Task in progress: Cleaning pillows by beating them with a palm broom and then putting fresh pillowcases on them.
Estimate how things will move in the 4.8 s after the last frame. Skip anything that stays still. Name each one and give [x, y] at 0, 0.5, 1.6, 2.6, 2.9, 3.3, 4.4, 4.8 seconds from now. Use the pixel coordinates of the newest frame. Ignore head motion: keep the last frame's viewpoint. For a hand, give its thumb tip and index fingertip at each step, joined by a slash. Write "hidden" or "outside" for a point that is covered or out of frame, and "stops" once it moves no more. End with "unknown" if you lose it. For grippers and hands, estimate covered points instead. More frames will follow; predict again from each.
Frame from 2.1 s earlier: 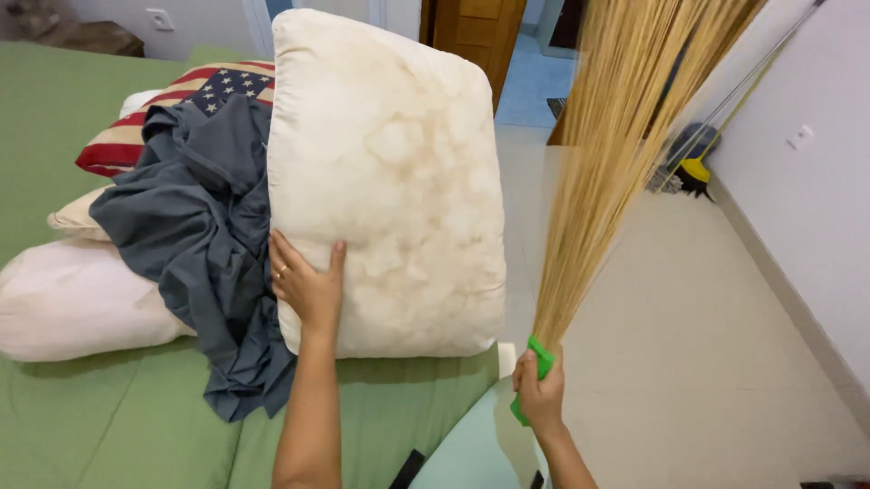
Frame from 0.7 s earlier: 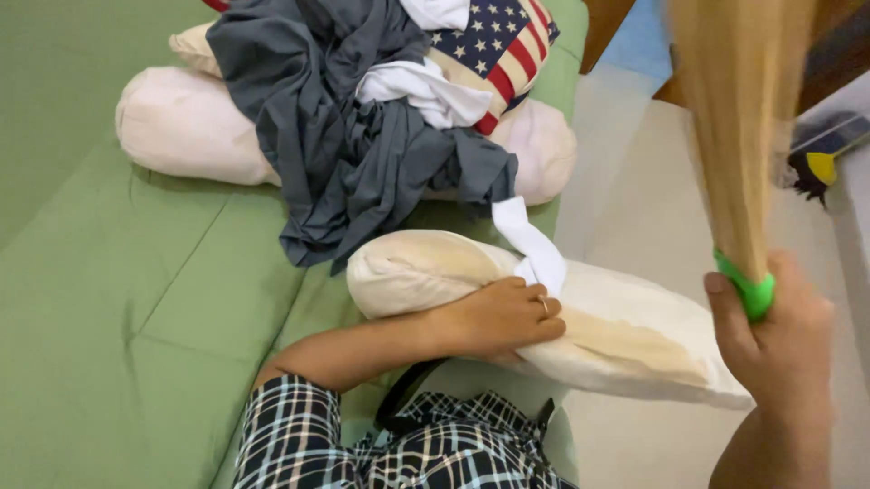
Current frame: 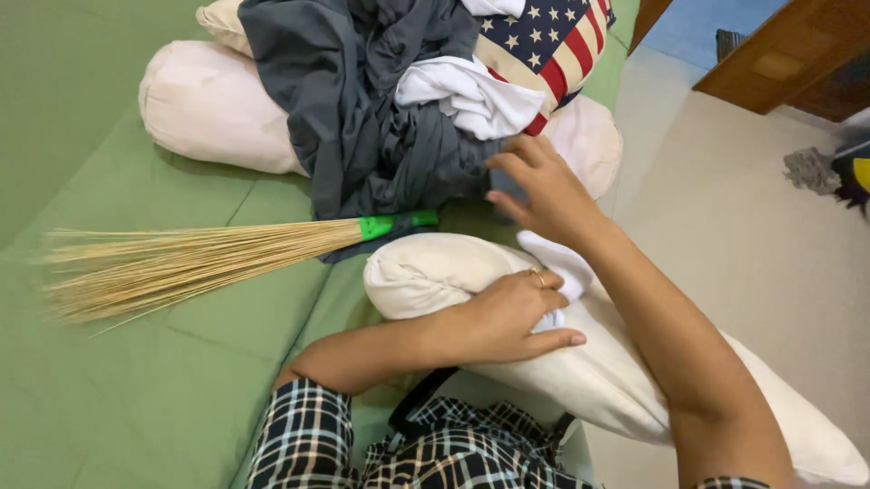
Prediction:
stained cream pillow: [598, 350] [554, 373] [551, 367] [546, 379] [546, 380] [546, 369] stops
dark gray pillowcase: [347, 61] [347, 61] [378, 38] [373, 38] [280, 17] [252, 71] [520, 165] [617, 199]
small white cloth: [557, 269] [503, 235] [472, 255] [472, 255] [472, 255] [472, 255] hidden hidden
small white cloth: [469, 95] [469, 95] [469, 95] [469, 95] [469, 95] [461, 191] [532, 261] [575, 304]
left hand: [577, 347]/[566, 306] [482, 204]/[473, 167] [352, 53]/[352, 56] [324, 73]/[319, 67] [128, 9]/outside outside outside [448, 83]/[463, 96]
right hand: [492, 201]/[489, 165] [521, 268]/[518, 256] [519, 272]/[517, 264] [514, 274]/[515, 277] [514, 274]/[514, 277] [516, 271]/[515, 265] [663, 189]/[655, 189] [779, 226]/[765, 229]

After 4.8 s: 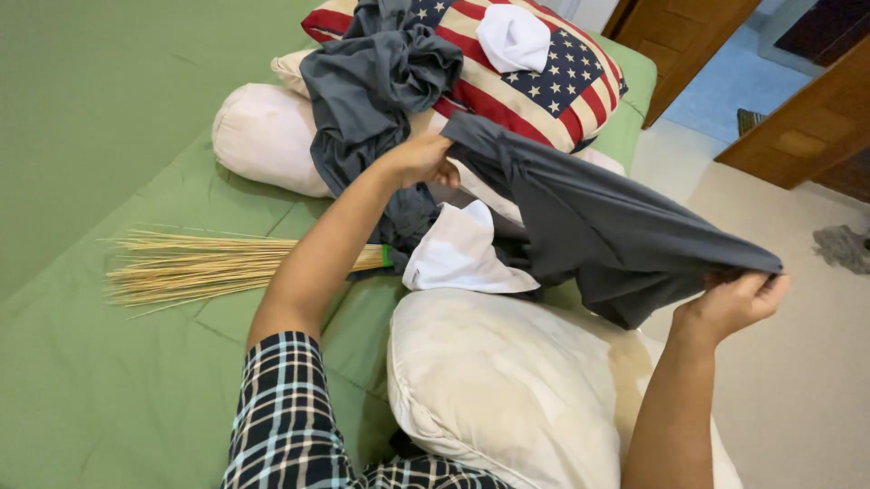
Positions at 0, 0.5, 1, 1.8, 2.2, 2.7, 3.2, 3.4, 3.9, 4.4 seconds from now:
stained cream pillow: [551, 394] [551, 394] [551, 394] [545, 409] [553, 412] [561, 411] [590, 467] stops
dark gray pillowcase: [612, 231] [425, 153] [413, 221] [439, 225] [445, 218] [449, 161] [510, 197] [510, 240] [508, 267] [514, 285]
left hand: [460, 128]/[473, 140] [335, 94]/[346, 75] [296, 181]/[272, 159] [335, 217]/[334, 164] [440, 273]/[440, 263] [379, 52]/[421, 32] [469, 110]/[510, 97] [450, 173]/[467, 168] [500, 236]/[497, 174] [518, 309]/[527, 291]
right hand: [770, 260]/[756, 262] [561, 282]/[561, 268] [510, 307]/[504, 296] [533, 308]/[536, 305] [526, 304]/[540, 317] [588, 331]/[595, 349] [510, 281]/[509, 249] [598, 253]/[575, 231] [528, 319]/[509, 293] [590, 351]/[585, 330]

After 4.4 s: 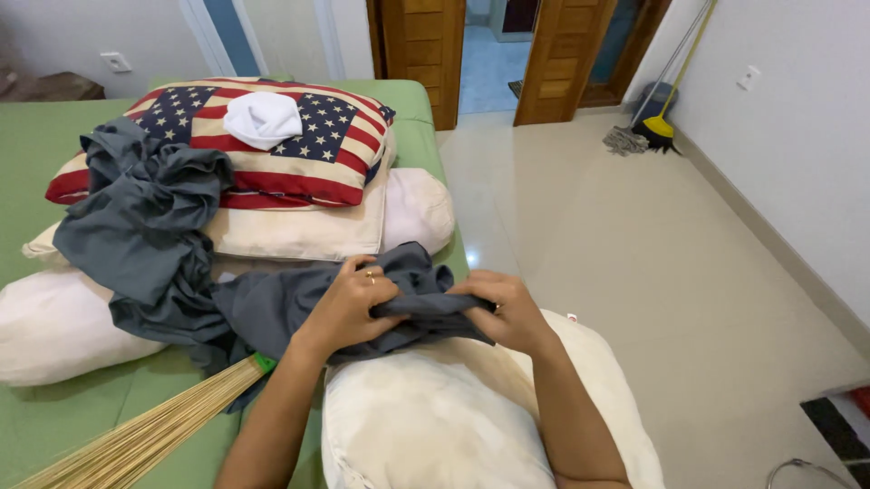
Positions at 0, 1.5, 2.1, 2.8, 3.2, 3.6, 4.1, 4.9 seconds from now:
dark gray pillowcase: [381, 299] [396, 274] [373, 285] [452, 281] [493, 274] [459, 272] [393, 212] [413, 228]
left hand: [399, 317]/[396, 298] [405, 299]/[437, 231] [434, 288]/[447, 275] [388, 221]/[391, 202] [438, 294]/[464, 242] [451, 290]/[476, 237] [268, 106]/[253, 81] [367, 153]/[384, 125]
right hand: [466, 315]/[452, 301] [481, 315]/[475, 263] [473, 302]/[467, 261] [523, 334]/[505, 301] [578, 244]/[572, 243] [522, 262]/[513, 253] [545, 228]/[549, 216] [472, 197]/[483, 190]

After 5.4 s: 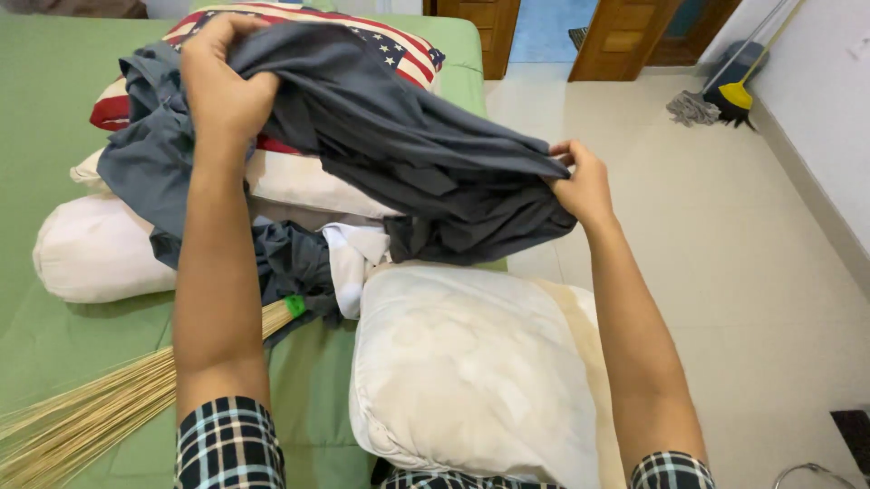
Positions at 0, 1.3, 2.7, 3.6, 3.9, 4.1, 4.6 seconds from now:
stained cream pillow: [496, 378] [479, 343] [521, 354] [508, 337] [501, 337] [506, 332] [495, 330]
dark gray pillowcase: [415, 156] [375, 140] [481, 228] [466, 239] [471, 258] [467, 255] [482, 245]
left hand: [270, 64]/[271, 37] [331, 27]/[322, 41] [348, 296]/[358, 261] [426, 300]/[415, 273] [477, 327]/[487, 310] [461, 327]/[472, 313] [443, 301]/[443, 282]
right hand: [552, 173]/[554, 154] [507, 252]/[498, 234] [580, 223]/[587, 223] [448, 356]/[449, 310] [479, 313]/[500, 287] [471, 299]/[484, 274] [510, 268]/[514, 257]

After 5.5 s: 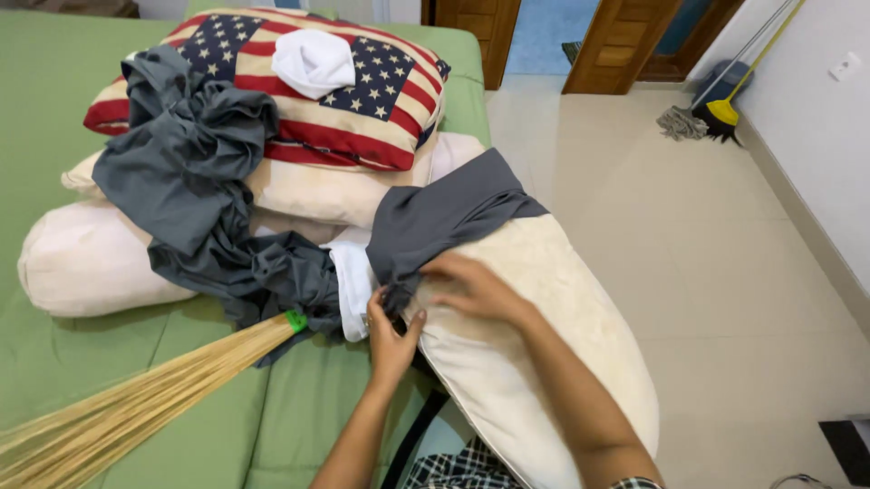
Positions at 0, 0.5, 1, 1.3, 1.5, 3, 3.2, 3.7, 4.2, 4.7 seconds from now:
stained cream pillow: [530, 326] [508, 321] [528, 314] [494, 189] [431, 217] [449, 342] [446, 333] [444, 342] [449, 333] [450, 325]
dark gray pillowcase: [442, 217] [443, 222] [430, 186] outside outside [459, 218] [454, 207] [445, 222] [452, 221] [449, 215]
left hand: [420, 309]/[382, 285] [422, 318]/[399, 307] [403, 270]/[377, 258] [333, 115]/[309, 85] [303, 48]/[298, 39] [426, 290]/[422, 268] [398, 248]/[395, 220] [415, 295]/[408, 276] [387, 164]/[382, 161] [408, 177]/[371, 160]
right hand: [441, 297]/[429, 263] [593, 286]/[580, 299] [628, 242]/[639, 254] [699, 184]/[683, 188] [603, 238]/[588, 242] [472, 286]/[471, 270] [457, 278]/[463, 259] [468, 284]/[472, 270] [470, 285]/[475, 269] [475, 281]/[480, 257]

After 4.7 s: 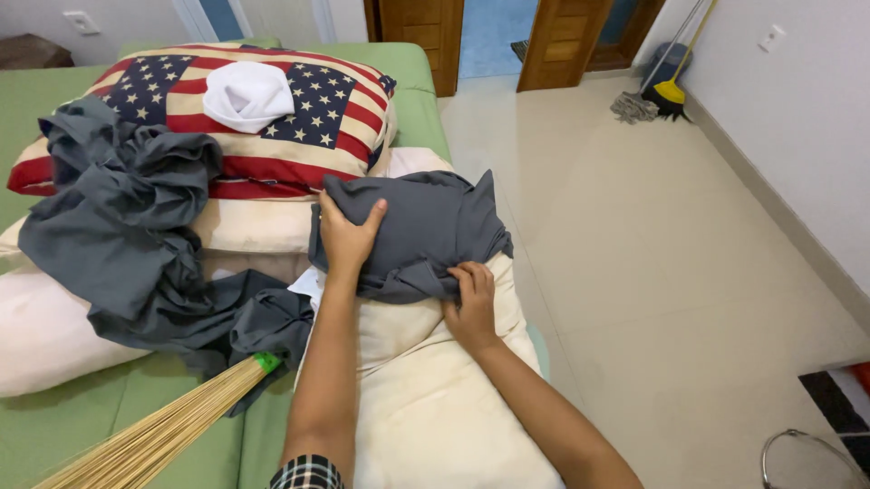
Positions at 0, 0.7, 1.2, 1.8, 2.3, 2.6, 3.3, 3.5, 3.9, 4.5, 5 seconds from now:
stained cream pillow: [428, 346] [440, 320] [441, 337] [437, 351] [441, 359] [439, 353] [436, 332] [438, 342] [434, 359] [435, 356] [441, 367]
dark gray pillowcase: [415, 234] [420, 234] [433, 246] [415, 277] [433, 277] [430, 275] [432, 262] [435, 272] [428, 285] [421, 276] [428, 321]
left hand: [368, 199]/[328, 186] [368, 217]/[343, 218] [360, 231]/[353, 225] [322, 292]/[321, 269] [329, 250]/[338, 245] [333, 252]/[340, 246] [344, 227]/[346, 227] [337, 220]/[337, 217] [297, 251]/[322, 255] [297, 257]/[330, 252] [397, 269]/[386, 275]
right hand: [449, 297]/[451, 273] [498, 243]/[505, 229] [535, 253]/[536, 246] [533, 283]/[526, 265] [539, 359]/[532, 336] [540, 196]/[543, 187] [528, 203]/[517, 202] [547, 204]/[531, 202] [542, 215]/[522, 214] [524, 240]/[506, 244] [553, 231]/[533, 228]

